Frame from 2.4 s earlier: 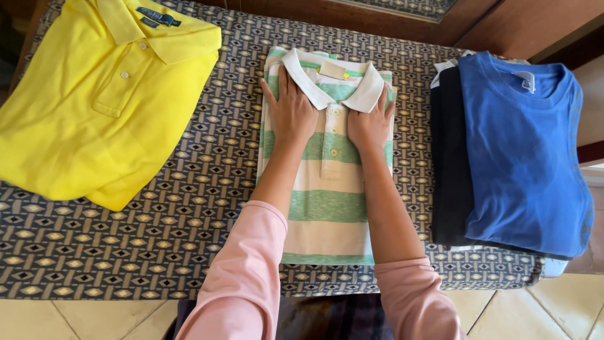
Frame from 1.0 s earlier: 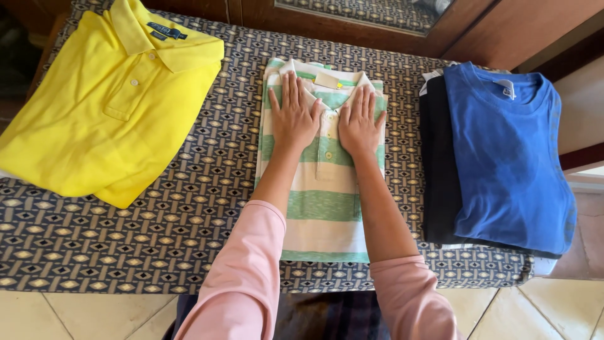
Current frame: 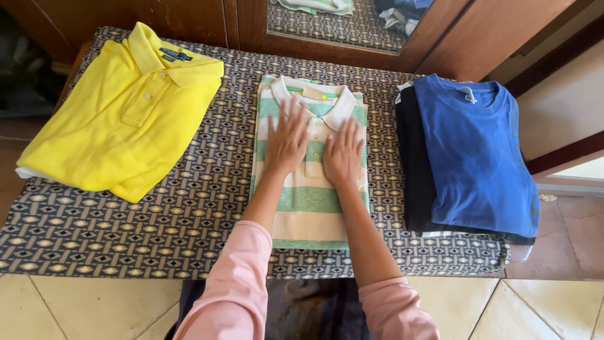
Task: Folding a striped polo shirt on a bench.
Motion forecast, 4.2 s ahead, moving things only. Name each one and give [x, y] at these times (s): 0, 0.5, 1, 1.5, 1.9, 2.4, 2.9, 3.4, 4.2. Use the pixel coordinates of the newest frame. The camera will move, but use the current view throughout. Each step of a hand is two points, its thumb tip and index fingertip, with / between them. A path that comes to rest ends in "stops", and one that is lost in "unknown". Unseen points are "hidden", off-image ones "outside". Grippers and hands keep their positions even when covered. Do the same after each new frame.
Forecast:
left hand: [305, 126]/[297, 101] [304, 155]/[300, 134] [295, 164]/[271, 143] [305, 177]/[288, 156] [289, 188]/[282, 164] [312, 206]/[306, 178] [301, 209]/[288, 184] [298, 209]/[292, 186] [305, 204]/[298, 180]
right hand: [330, 135]/[346, 120] [325, 163]/[330, 141] [333, 173]/[365, 162] [323, 187]/[343, 168] [339, 198]/[361, 180] [320, 211]/[333, 186] [323, 216]/[340, 192] [341, 203]/[348, 186] [323, 210]/[329, 188]

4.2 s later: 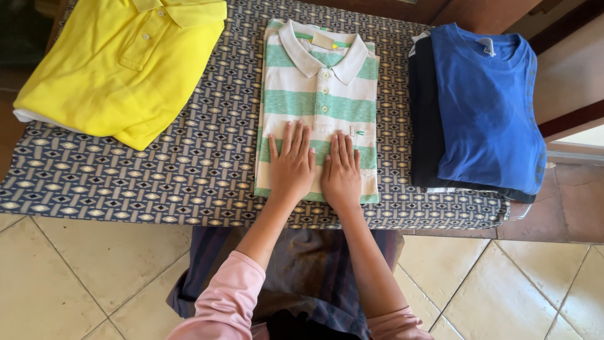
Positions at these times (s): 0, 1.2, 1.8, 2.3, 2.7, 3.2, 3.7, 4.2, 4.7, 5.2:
left hand: [311, 150]/[305, 126] [320, 148]/[306, 122] [298, 108]/[289, 83] [285, 121]/[289, 95] [305, 108]/[303, 86] [300, 100]/[294, 82] [308, 96]/[311, 73] [305, 80]/[305, 65] [301, 69]/[296, 55] [296, 64]/[287, 45]
right hand: [329, 157]/[336, 136] [325, 151]/[335, 127] [343, 115]/[351, 95] [336, 129]/[347, 108] [332, 110]/[337, 89] [337, 107]/[343, 90] [334, 101]/[337, 81] [338, 88]/[342, 72] [341, 79]/[349, 68] [344, 78]/[354, 64]

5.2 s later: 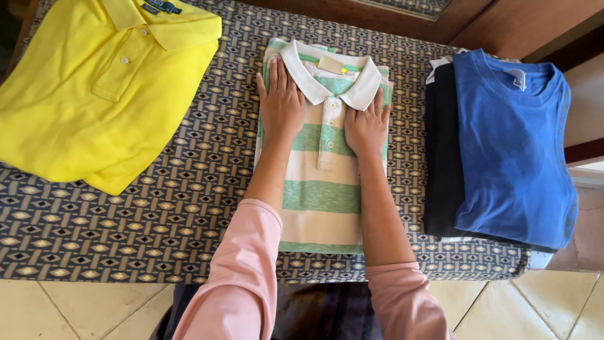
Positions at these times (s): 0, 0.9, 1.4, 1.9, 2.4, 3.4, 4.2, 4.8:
left hand: [298, 88]/[288, 64] [294, 85]/[282, 60] [292, 90]/[294, 67] [311, 79]/[300, 48] [325, 94]/[319, 68] [325, 93]/[327, 82] [317, 93]/[316, 77] [315, 76]/[296, 47]
right hand: [352, 104]/[365, 87] [357, 104]/[373, 82] [365, 111]/[377, 75] [374, 94]/[394, 69] [350, 95]/[362, 75] [349, 97]/[348, 73] [348, 97]/[341, 79] [351, 79]/[369, 58]

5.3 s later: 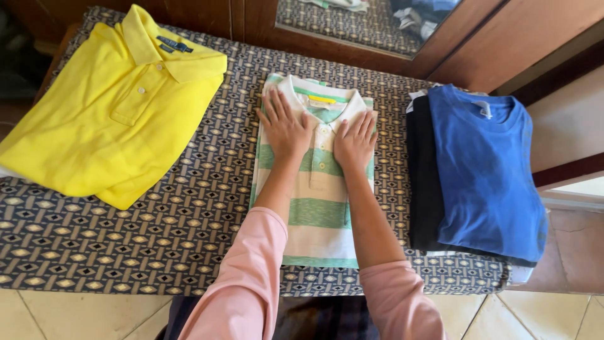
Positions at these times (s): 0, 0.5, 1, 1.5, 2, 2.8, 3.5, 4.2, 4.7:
left hand: [302, 112]/[277, 90] [295, 146]/[276, 123] [291, 173]/[276, 147] [284, 210]/[266, 183] [310, 231]/[307, 205] [305, 220]/[298, 193] [293, 157]/[284, 132] [282, 117]/[273, 94] [294, 117]/[287, 93]
right hand: [345, 122]/[366, 112] [342, 150]/[363, 137] [341, 180]/[364, 165] [346, 215]/[372, 200] [322, 249]/[330, 222] [325, 223]/[332, 198] [345, 166]/[353, 146] [362, 126]/[371, 108] [333, 125]/[331, 101]

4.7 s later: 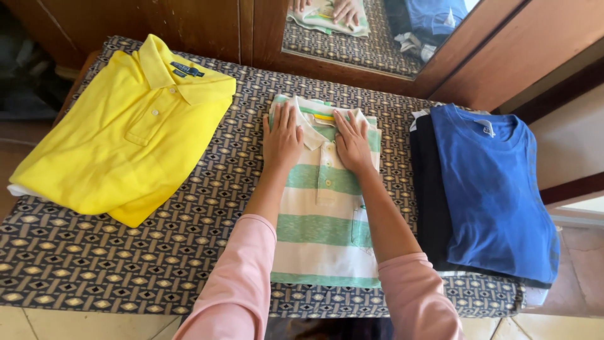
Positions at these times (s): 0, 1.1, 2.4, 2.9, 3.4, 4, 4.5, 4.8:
left hand: [300, 128]/[292, 104] [296, 151]/[291, 129] [309, 235]/[298, 209] [323, 207]/[309, 180] [322, 173]/[305, 146] [306, 138]/[300, 120] [306, 140]/[301, 123] [293, 125]/[271, 105]
right hand: [338, 135]/[336, 111] [336, 154]/[331, 133] [342, 242]/[367, 222] [332, 212]/[353, 193] [328, 161]/[361, 148] [355, 151]/[354, 140] [346, 142]/[356, 125] [378, 136]/[394, 125]

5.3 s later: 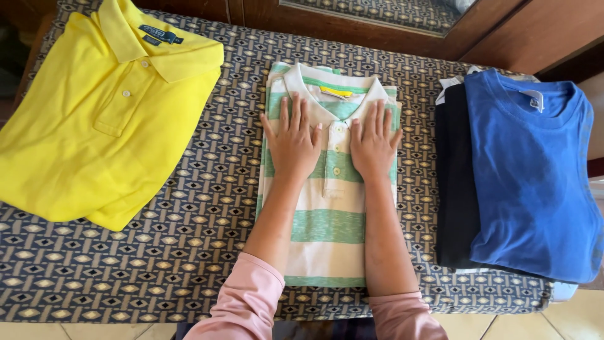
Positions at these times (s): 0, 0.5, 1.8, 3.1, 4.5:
green and white striped polo shirt: [328, 176] [328, 176] [328, 176] [332, 170] [519, 143]
left hand: [317, 125]/[303, 98] [321, 115]/[305, 83] [294, 163]/[280, 142] [257, 221]/[310, 218] [507, 179]/[485, 144]
right hand: [357, 121]/[375, 102] [359, 117]/[383, 96] [369, 220]/[387, 201] [396, 207]/[371, 183] outside/[548, 163]

